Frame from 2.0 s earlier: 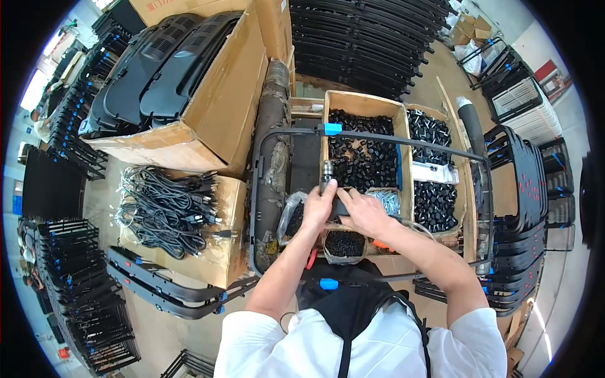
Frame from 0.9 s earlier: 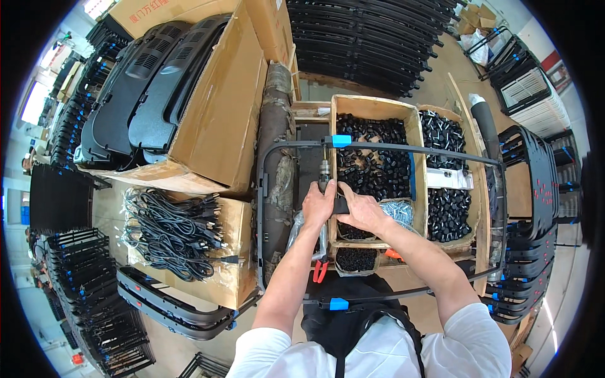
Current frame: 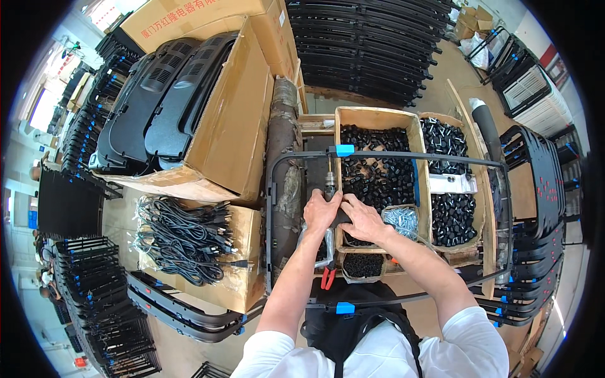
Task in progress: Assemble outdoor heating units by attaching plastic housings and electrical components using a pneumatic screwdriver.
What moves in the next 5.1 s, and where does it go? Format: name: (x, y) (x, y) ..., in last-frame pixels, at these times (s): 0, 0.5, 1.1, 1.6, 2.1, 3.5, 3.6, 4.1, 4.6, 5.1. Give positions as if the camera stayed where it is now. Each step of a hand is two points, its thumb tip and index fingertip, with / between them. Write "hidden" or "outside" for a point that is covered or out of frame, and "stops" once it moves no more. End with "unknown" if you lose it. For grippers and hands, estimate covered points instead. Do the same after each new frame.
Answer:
black pneumatic screwdriver: (331, 197) (342, 201) (345, 197) (344, 193) (345, 195) (334, 326) (331, 324) stops
left hand: (341, 192)/(322, 197) (350, 196)/(332, 202) (354, 192)/(333, 196) (353, 187)/(333, 192) (354, 189)/(334, 193) (334, 322)/(334, 324) (332, 320)/(333, 321) (331, 317)/(328, 318) stops
right hand: (343, 227)/(342, 206) (356, 229)/(359, 209) (357, 223)/(360, 198) (357, 219)/(359, 195) (358, 223)/(355, 202) (344, 347)/(344, 328) (343, 345)/(343, 327) (337, 342)/(342, 322) (339, 340)/(342, 323) (336, 342)/(338, 331)

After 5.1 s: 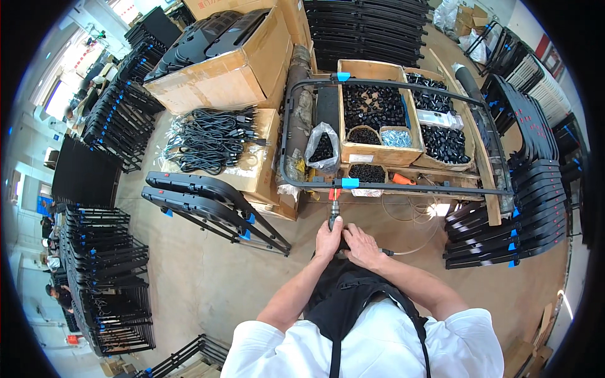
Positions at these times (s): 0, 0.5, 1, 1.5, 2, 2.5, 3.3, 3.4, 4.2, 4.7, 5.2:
black pneumatic screwdriver: (337, 224) (348, 229) (347, 226) (347, 222) (349, 222) (349, 228) (450, 209) (454, 197) hidden hidden (460, 197)
black threaded knob: hidden hidden hidden hidden hidden hidden hidden hidden (462, 118) (475, 102) (474, 99)
black threaded knob: hidden hidden hidden hidden hidden hidden hidden hidden hidden (464, 153) (498, 181)
left hand: (339, 218)/(336, 227) (349, 223)/(348, 231) (350, 219)/(346, 229) (351, 215)/(347, 225) (353, 215)/(348, 223) (353, 226)/(349, 232) (429, 158)/(429, 156) (423, 151)/(422, 149) (462, 115)/(459, 116) (478, 99)/(474, 97) (476, 103)/(476, 100)
right hand: (344, 252)/(346, 236) (356, 257)/(359, 238) (356, 254)/(361, 228) (357, 251)/(362, 223) (357, 250)/(359, 233) (358, 256)/(358, 239) (446, 222)/(456, 212) (450, 213)/(459, 201) (457, 159)/(458, 160) (465, 158)/(464, 155) (498, 185)/(497, 178)

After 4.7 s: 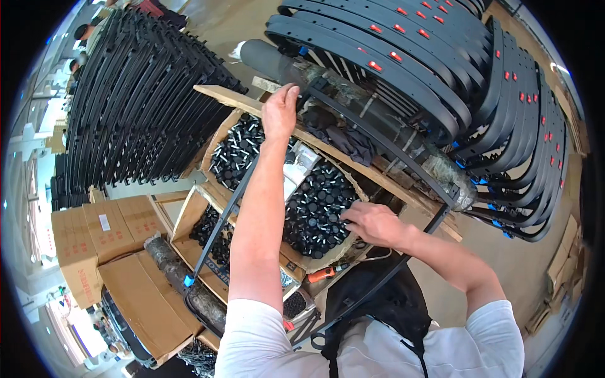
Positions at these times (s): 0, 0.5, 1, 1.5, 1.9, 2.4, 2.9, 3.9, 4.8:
black threaded knob: (346, 219) (423, 223) (464, 212) (452, 214) (453, 205) (455, 211) (455, 213) (449, 207) (447, 209)
left hand: (294, 89)/(290, 86) (300, 94)/(296, 85) (291, 93)/(300, 86) (300, 92)/(302, 83) (304, 90)/(303, 82) (303, 93)/(303, 83) (302, 92)/(299, 82) (310, 97)/(299, 75) (288, 109)/(278, 83)
right hand: (352, 229)/(348, 220) (424, 232)/(419, 219) (464, 221)/(464, 206) (451, 224)/(453, 210) (449, 210)/(457, 198) (452, 219)/(465, 211) (448, 230)/(464, 213) (446, 218)/(460, 207) (443, 204)/(460, 207)

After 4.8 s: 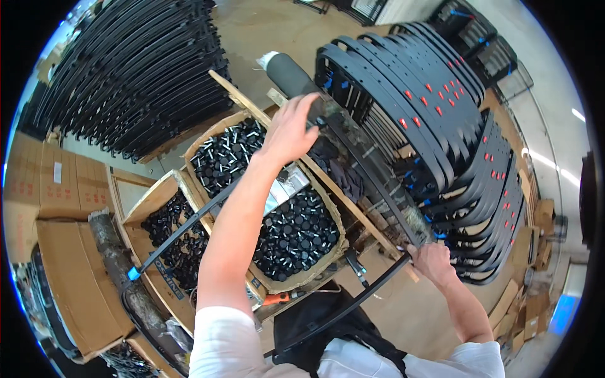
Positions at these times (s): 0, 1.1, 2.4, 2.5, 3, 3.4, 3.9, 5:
black threaded knob: (320, 122) (332, 120) (324, 121) hidden hidden hidden hidden hidden
black threaded knob: hidden hidden (233, 152) (219, 160) (210, 228) (244, 304) (244, 332) (300, 345)
black threaded knob: hidden hidden hidden hidden (212, 202) (198, 210) (196, 204) (193, 202)
left hand: (308, 129)/(310, 102) (232, 194)/(228, 184) (234, 160)/(226, 153) (226, 163)/(219, 160) (210, 228)/(214, 219) (241, 308)/(246, 295) (245, 336)/(245, 325) (309, 348)/(311, 339)
right hand: (409, 249)/(423, 253) (348, 121)/(348, 113) (313, 125)/(326, 116) (276, 141)/(281, 122) (217, 210)/(207, 195) (205, 211)/(194, 207) (189, 207)/(198, 190) (196, 202)/(187, 190)

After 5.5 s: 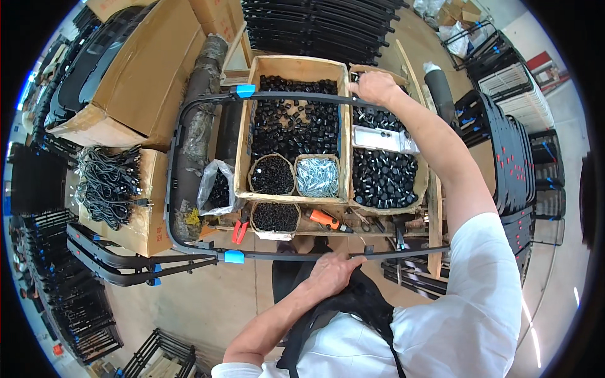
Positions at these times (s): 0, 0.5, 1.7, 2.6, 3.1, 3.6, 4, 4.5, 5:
black threaded knob: (350, 260) (360, 260) (368, 260) (366, 257) (367, 258) (364, 258) (374, 258) (364, 258) (375, 256)
black threaded knob: (355, 90) (371, 97) (370, 93) (361, 93) (355, 87) (357, 92) (358, 82) (365, 99) (358, 90)
left hand: (354, 267)/(361, 261) (365, 268)/(367, 255) (365, 265)/(369, 259) (369, 263)/(366, 253) (365, 263)/(368, 255) (365, 263)/(363, 255) (365, 262)/(372, 256) (364, 264)/(361, 250) (369, 257)/(370, 249)
right hand: (359, 91)/(368, 90) (370, 105)/(376, 95) (373, 92)/(374, 90) (363, 99)/(369, 94) (356, 92)/(364, 84) (354, 92)/(369, 93) (356, 93)/(373, 90) (381, 109)/(382, 101) (361, 99)/(365, 89)

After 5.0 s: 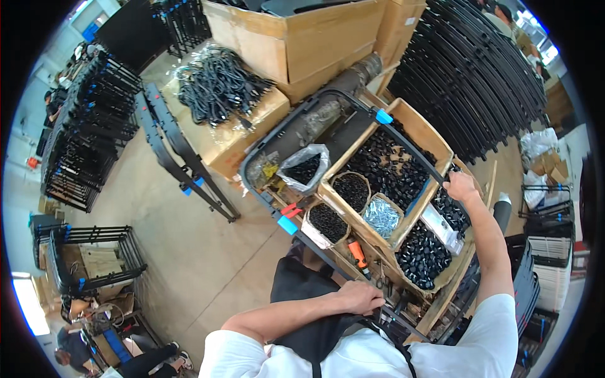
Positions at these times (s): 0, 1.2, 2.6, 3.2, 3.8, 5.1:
bundled black power cord: hidden (171, 56) (317, 219) stops
left hand: (377, 303)/(380, 298) (177, 53)/(180, 62) (310, 231)/(304, 221) stops
right hand: (446, 186)/(453, 181) (378, 314)/(387, 308) (369, 322)/(383, 321) (376, 318)/(381, 316) (373, 316)/(382, 314) (372, 302)/(383, 300)

